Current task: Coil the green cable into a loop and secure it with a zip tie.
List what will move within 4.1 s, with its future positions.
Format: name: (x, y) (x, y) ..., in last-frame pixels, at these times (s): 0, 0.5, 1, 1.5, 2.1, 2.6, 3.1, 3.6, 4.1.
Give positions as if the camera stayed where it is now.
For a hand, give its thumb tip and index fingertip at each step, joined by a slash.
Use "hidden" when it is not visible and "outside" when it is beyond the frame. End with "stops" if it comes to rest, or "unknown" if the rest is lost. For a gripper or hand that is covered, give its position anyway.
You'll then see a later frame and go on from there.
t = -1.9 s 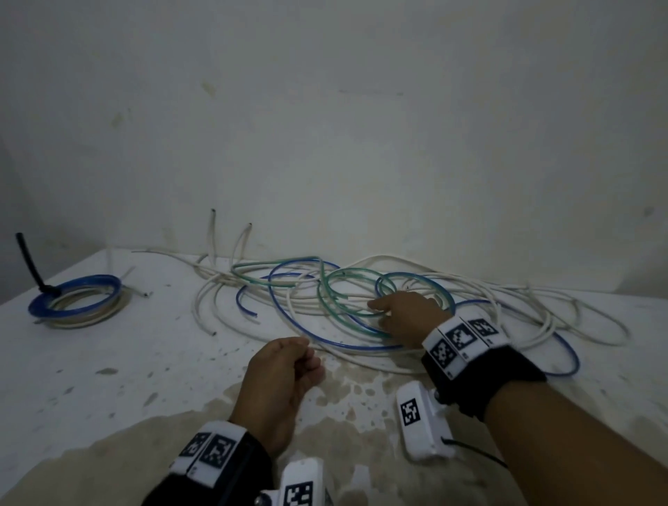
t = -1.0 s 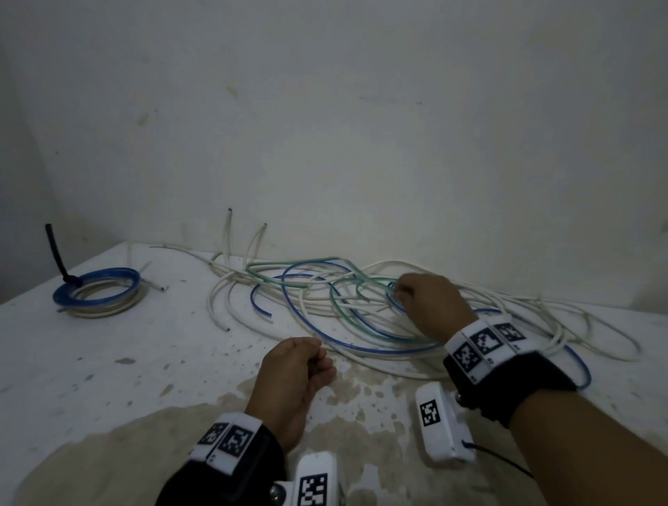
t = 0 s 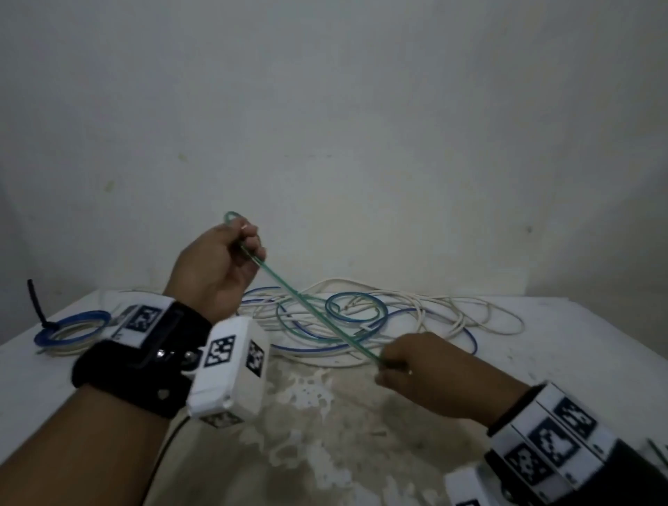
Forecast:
green cable: (308, 306) (339, 343) (337, 350) (364, 374) (325, 234) (285, 309) (283, 275) (315, 309) (323, 284)
left hand: (241, 220)/(246, 220) (254, 256)/(267, 258) (287, 240)/(313, 277) (321, 262)/(329, 278) (194, 203)/(193, 203) (230, 223)/(240, 221) (231, 245)/(243, 243) (282, 281)/(296, 286) (306, 292)/(324, 307)
right hand: (370, 372)/(391, 387) (441, 313)/(443, 314) (402, 308)/(373, 282) (346, 315)/(349, 266) (411, 297)/(406, 310) (321, 329)/(288, 344) (339, 308)/(337, 311) (338, 283)/(342, 306) (338, 261)/(334, 284)

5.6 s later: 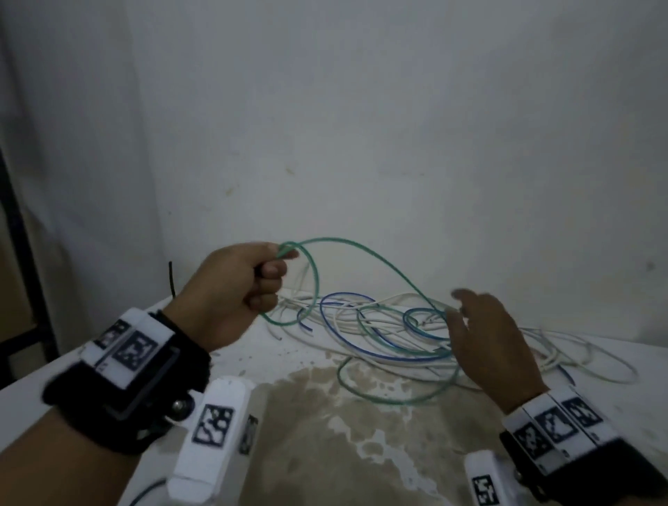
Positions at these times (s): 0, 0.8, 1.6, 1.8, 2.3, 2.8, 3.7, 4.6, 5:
green cable: (350, 271) (383, 323) (350, 266) (358, 274) (363, 302) (382, 290) (413, 292) (510, 302) (517, 303)
left hand: (277, 249)/(295, 254) (362, 286)/(389, 298) (263, 204)/(269, 200) (277, 215)/(273, 212) (326, 259)/(330, 267) (381, 293)/(384, 315) (423, 311)/(445, 336) (415, 344)/(442, 348) (446, 413)/(443, 411)
right hand: (452, 308)/(450, 296) (391, 266)/(380, 259) (412, 366)/(368, 320) (421, 382)/(392, 349) (398, 328)/(394, 350) (394, 284)/(391, 310) (411, 298)/(396, 323) (565, 248)/(562, 256) (585, 260)/(558, 252)

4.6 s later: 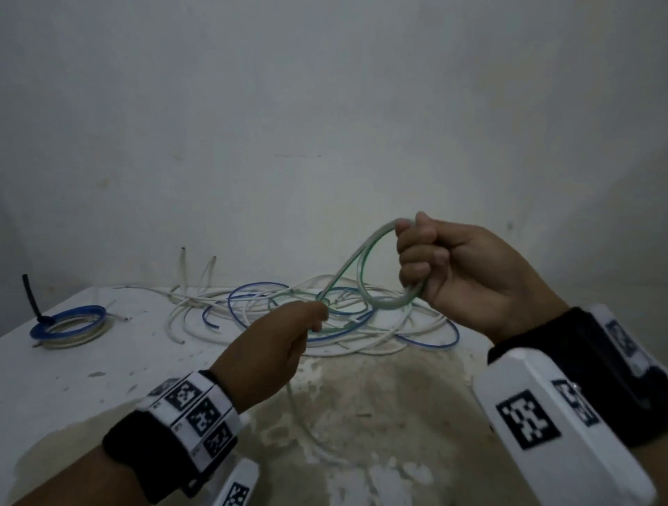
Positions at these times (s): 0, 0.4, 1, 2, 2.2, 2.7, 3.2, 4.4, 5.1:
green cable: (376, 269) (387, 269) (356, 320) (325, 342) (324, 342) (317, 347) (323, 352) (420, 385) (428, 413)
left hand: (300, 323)/(326, 322) (330, 383)/(332, 382) (370, 376)/(360, 376) (328, 299)/(328, 316) (323, 296)/(322, 313) (314, 292)/(316, 302) (308, 285)/(298, 288) (400, 331)/(419, 343) (402, 371)/(421, 372)
right hand: (413, 214)/(407, 220) (438, 224)/(416, 218) (381, 278)/(372, 279) (316, 326)/(296, 331) (320, 324)/(296, 328) (316, 330)/(294, 343) (341, 320)/(317, 340) (438, 338)/(417, 338) (512, 378)/(518, 394)

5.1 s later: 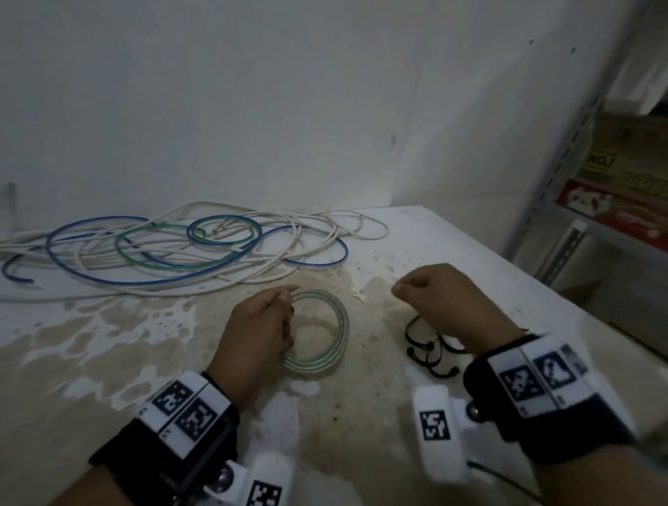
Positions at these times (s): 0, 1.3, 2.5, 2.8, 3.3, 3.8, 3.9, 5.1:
green cable: (314, 330) (230, 296) (231, 310) (243, 324) (246, 324) (248, 328) (247, 328) (262, 323)
black zip tie: hidden (253, 204) (207, 261) (224, 265) (249, 287) (253, 281) (253, 281) (268, 273)
left hand: (285, 293)/(305, 290) (192, 265)/(203, 265) (219, 274)/(234, 259) (232, 272)/(238, 244) (236, 279)/(244, 264) (241, 281)/(252, 295) (241, 280)/(253, 293) (255, 282)/(270, 283)
right hand: (391, 281)/(396, 294) (263, 248)/(255, 263) (240, 301)/(226, 299) (239, 285)/(226, 284) (264, 263)/(258, 245) (260, 265)/(253, 252) (259, 268)/(250, 253) (263, 265)/(261, 275)

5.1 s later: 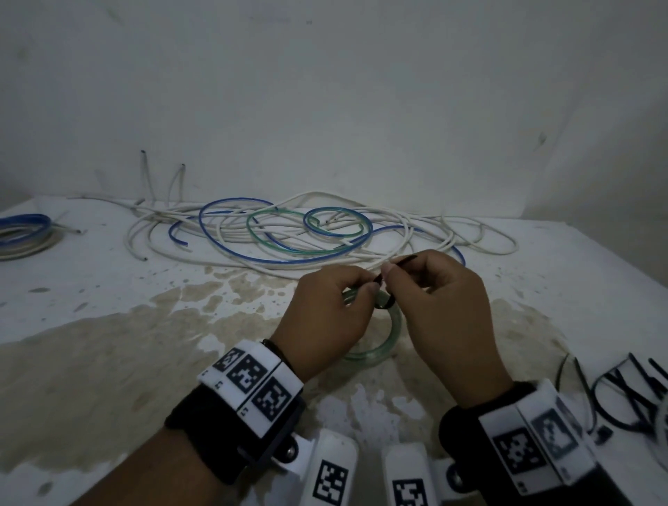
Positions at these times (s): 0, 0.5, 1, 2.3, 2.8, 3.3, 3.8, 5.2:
green cable: (373, 326) (381, 321) (384, 321) (373, 315) (377, 325) (368, 343) (352, 308) (173, 249)
black zip tie: (388, 273) (403, 261) (407, 258) (415, 251) (415, 268) (400, 271) (349, 246) (128, 182)
left hand: (373, 280)/(386, 284) (374, 273)/(386, 279) (376, 275)/(388, 291) (383, 284)/(384, 278) (367, 276)/(376, 282) (380, 290)/(387, 281) (341, 256)/(345, 255) (123, 252)/(136, 235)
right hand: (385, 264)/(383, 275) (395, 258)/(390, 267) (397, 256)/(393, 267) (412, 247)/(413, 264) (391, 267)/(396, 271) (385, 275)/(388, 281) (370, 298)/(381, 304) (199, 248)/(191, 252)

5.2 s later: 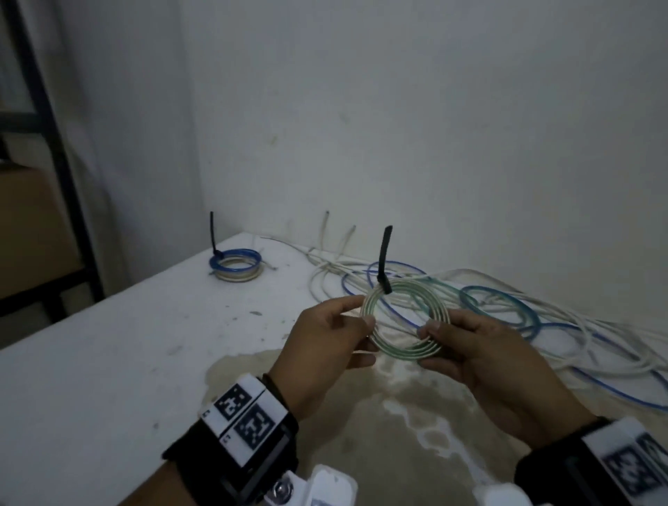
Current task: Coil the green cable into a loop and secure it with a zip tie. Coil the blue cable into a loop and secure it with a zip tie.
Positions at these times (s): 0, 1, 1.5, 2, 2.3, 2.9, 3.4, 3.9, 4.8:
green cable: (406, 319) (246, 262) (236, 252) (237, 257) (235, 258) (227, 256) (236, 256) stops
black zip tie: (383, 259) (272, 227) (252, 219) (259, 228) (263, 231) (262, 235) (275, 236) stops
left hand: (370, 314)/(375, 300) (205, 259)/(215, 263) (190, 268)/(195, 268) (194, 271)/(200, 271) (195, 272)/(201, 272) (196, 271)/(201, 270) (205, 259)/(214, 257) (209, 264)/(218, 260) (183, 260)/(191, 261)
right hand: (426, 323)/(422, 326) (264, 264)/(262, 266) (247, 246)/(249, 253) (251, 250)/(256, 264) (247, 248)/(254, 269) (246, 257)/(244, 270) (251, 259)/(253, 267) (255, 264)/(254, 269) (357, 304)/(364, 323)

